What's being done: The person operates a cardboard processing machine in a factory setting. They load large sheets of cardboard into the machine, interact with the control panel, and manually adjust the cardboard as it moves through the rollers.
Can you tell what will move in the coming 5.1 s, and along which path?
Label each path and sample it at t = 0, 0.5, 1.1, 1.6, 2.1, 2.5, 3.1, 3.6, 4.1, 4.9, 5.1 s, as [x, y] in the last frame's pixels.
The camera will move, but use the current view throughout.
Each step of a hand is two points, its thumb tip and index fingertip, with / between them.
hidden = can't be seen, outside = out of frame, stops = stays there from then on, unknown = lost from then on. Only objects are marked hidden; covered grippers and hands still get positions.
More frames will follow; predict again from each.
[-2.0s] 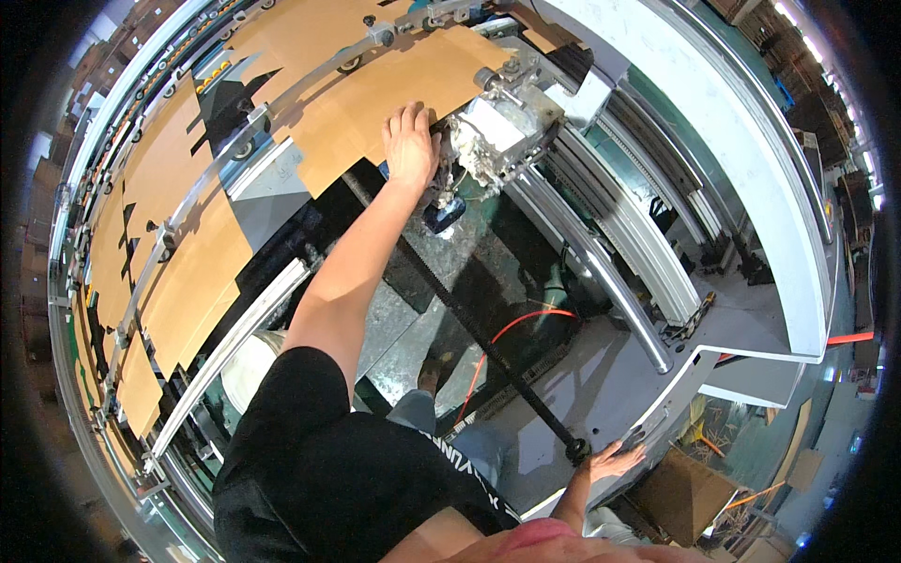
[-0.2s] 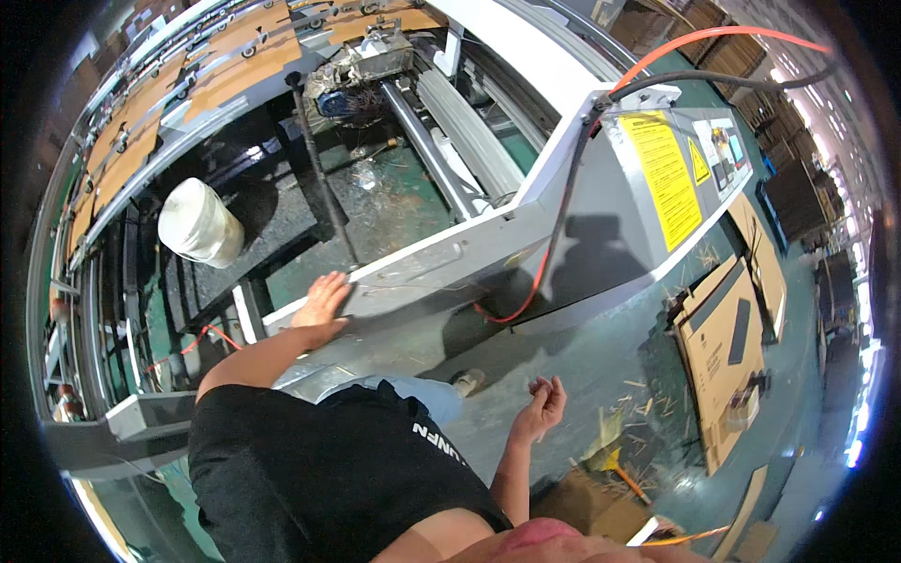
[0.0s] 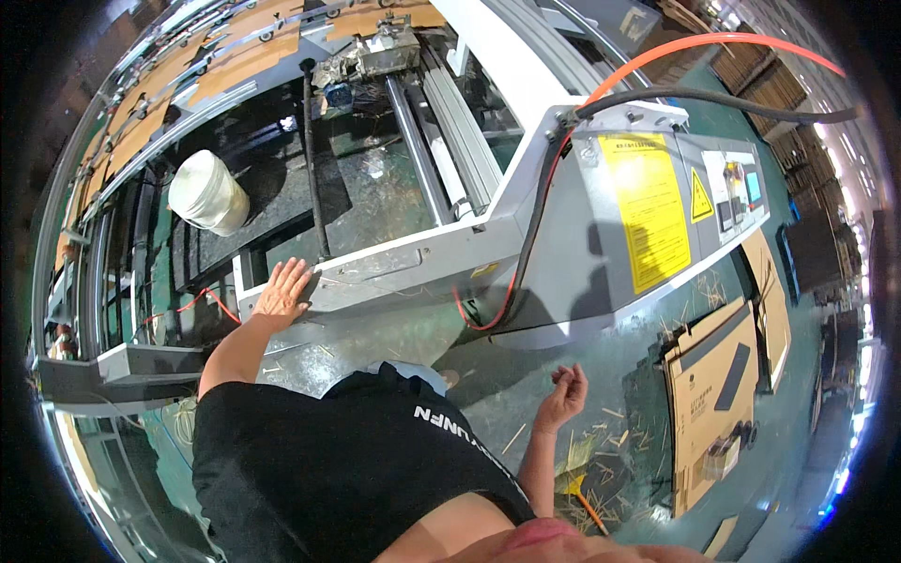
die-cut brown cardboard sheet: hidden hidden hidden hidden hidden hidden hidden [283, 25] [283, 25] [273, 35] [259, 45]
left hand: [305, 308]/[309, 271] [512, 288]/[480, 247] [541, 280]/[502, 264] [524, 289]/[488, 273] [548, 274]/[515, 260] [564, 315]/[541, 289] [291, 421]/[289, 407] [186, 356]/[187, 350] [250, 150]/[253, 137] [303, 56]/[302, 58] [285, 51]/[286, 54]
right hand: [568, 375]/[575, 365] [716, 284]/[725, 274] [768, 204]/[770, 198] [756, 188]/[756, 183] [772, 192]/[777, 191] [735, 284]/[739, 244] [329, 344]/[319, 332] [251, 306]/[247, 285] [270, 312]/[272, 287] [255, 200]/[260, 187] [260, 182]/[261, 170]

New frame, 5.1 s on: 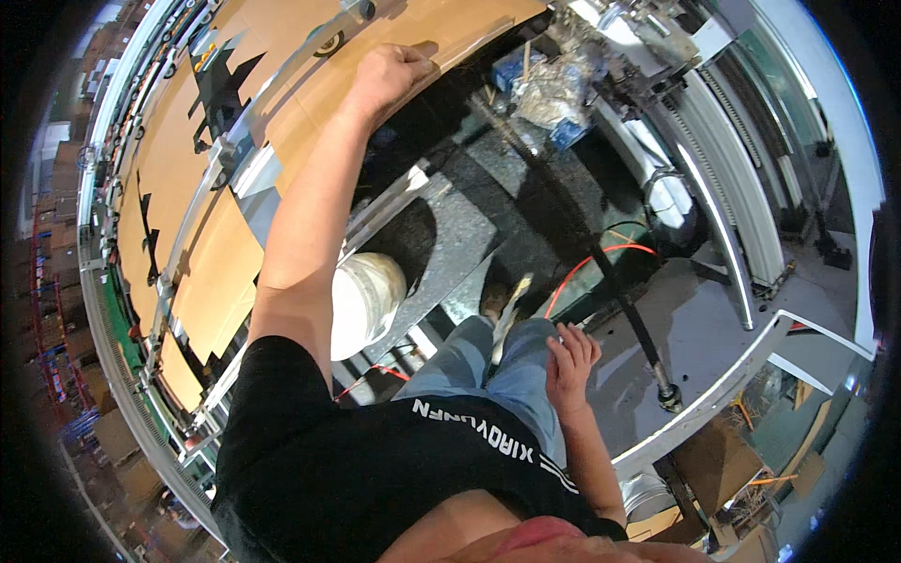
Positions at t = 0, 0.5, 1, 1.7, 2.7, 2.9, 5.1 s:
thin copper-colored wire: hidden hidden hidden [741, 416] [497, 166] [366, 141] [527, 19]
die-cut brown cardboard sheet: [338, 70] [307, 92] [210, 193] [210, 193] [210, 193] [210, 193] hidden
left hand: [426, 65]/[419, 67] [370, 119]/[364, 122] [483, 256]/[491, 232] [588, 275]/[609, 257] [580, 237]/[589, 224] [515, 193]/[521, 185] outside
right hand: [552, 353]/[551, 340] [574, 282]/[572, 270] [698, 377]/[715, 374] [722, 422]/[721, 420] [647, 253]/[637, 247] [592, 202]/[581, 192] unknown

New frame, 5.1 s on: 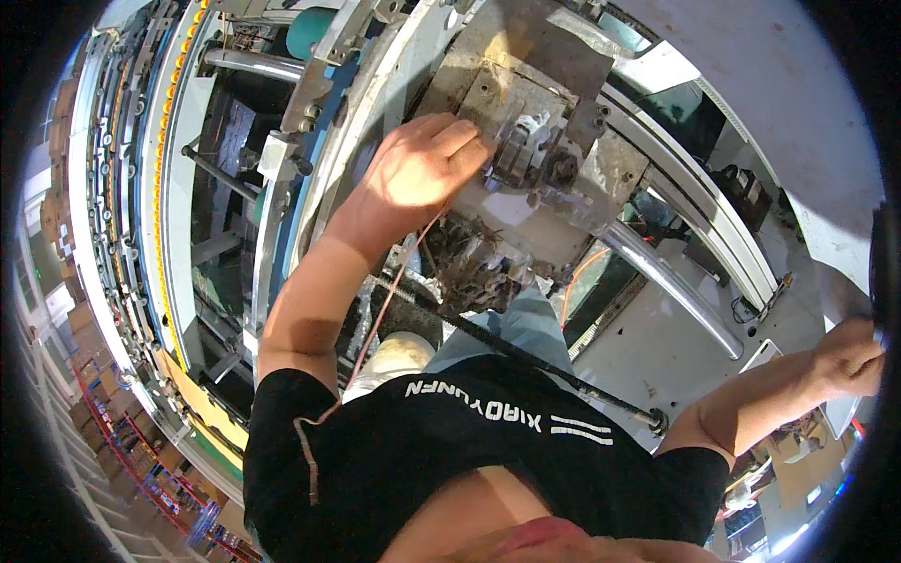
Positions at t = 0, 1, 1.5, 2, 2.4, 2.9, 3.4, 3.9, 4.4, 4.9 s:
thin copper-colored wire: [387, 298] [286, 230] [277, 287] [342, 405] [364, 461] [397, 487] [365, 384] [409, 378] hidden hidden
left hand: [462, 163]/[485, 146] [427, 152]/[433, 148] [380, 204]/[389, 200] [395, 349]/[403, 345] [426, 408]/[432, 404] [445, 428]/[449, 423] [428, 318]/[437, 311] [485, 306]/[493, 300] [504, 414]/[499, 410] [576, 450]/[567, 440]

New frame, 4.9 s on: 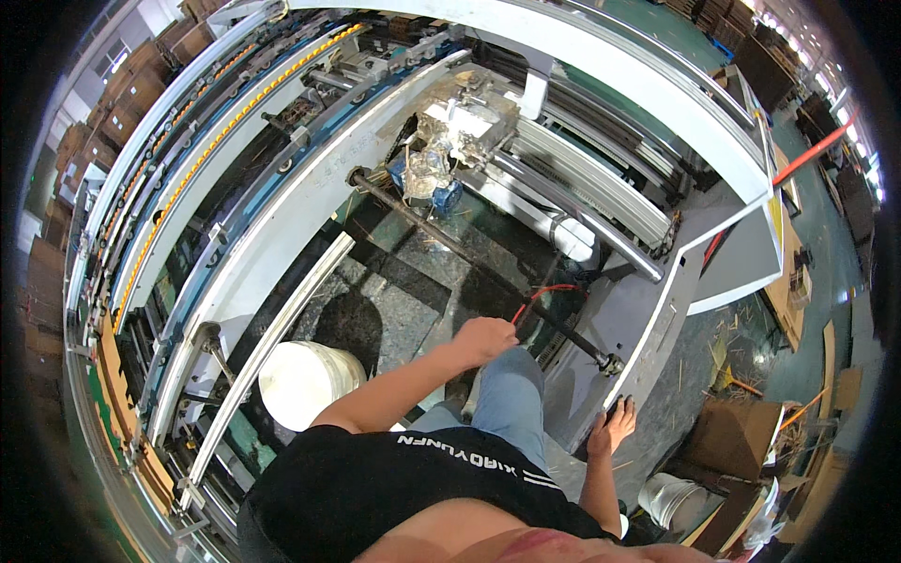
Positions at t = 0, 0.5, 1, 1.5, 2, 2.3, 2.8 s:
left hand: [514, 344]/[503, 340] [596, 395]/[586, 388] [605, 389]/[594, 385] [619, 376]/[607, 368] [742, 326]/[750, 311] [794, 266]/[800, 252] [767, 214]/[775, 201]
right hand: [605, 415]/[623, 399] [601, 419]/[620, 406] [631, 495]/[639, 487] [642, 525]/[643, 520] [731, 413]/[729, 410] [748, 364]/[746, 371] [784, 229]/[782, 233]

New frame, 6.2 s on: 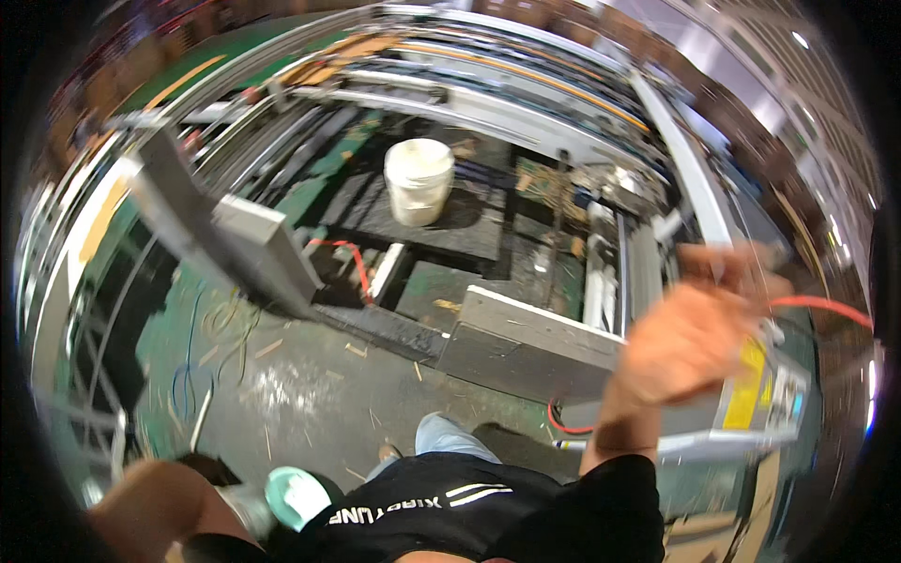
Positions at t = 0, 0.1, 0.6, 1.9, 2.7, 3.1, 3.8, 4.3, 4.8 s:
right hand: [688, 336]/[680, 272] [541, 287]/[551, 257] [478, 303]/[496, 290] [525, 226]/[534, 222] [612, 239]/[619, 239] [615, 250]/[621, 249] [617, 242]/[619, 244] [619, 237]/[623, 240] [618, 237]/[627, 241]

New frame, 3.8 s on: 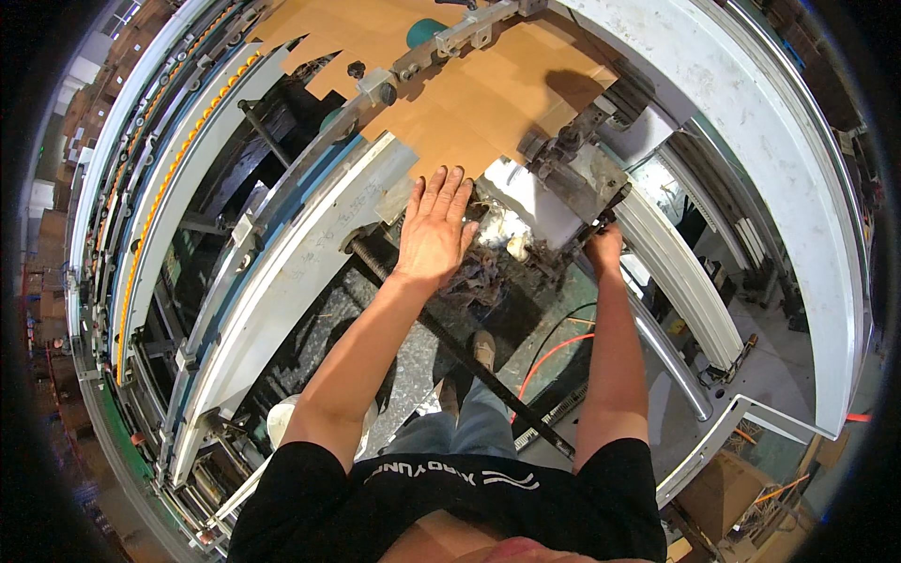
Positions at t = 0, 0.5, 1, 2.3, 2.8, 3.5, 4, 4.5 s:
die-cut brown cardboard sheet: [422, 70] [422, 70] [422, 70] [294, 239] [204, 328] stops
left hand: [471, 222]/[469, 180] [457, 225]/[449, 185] [494, 200]/[459, 150] [433, 274]/[454, 259] [457, 353]/[442, 306] [452, 341]/[427, 302] [474, 369]/[474, 347] [438, 349]/[435, 328]

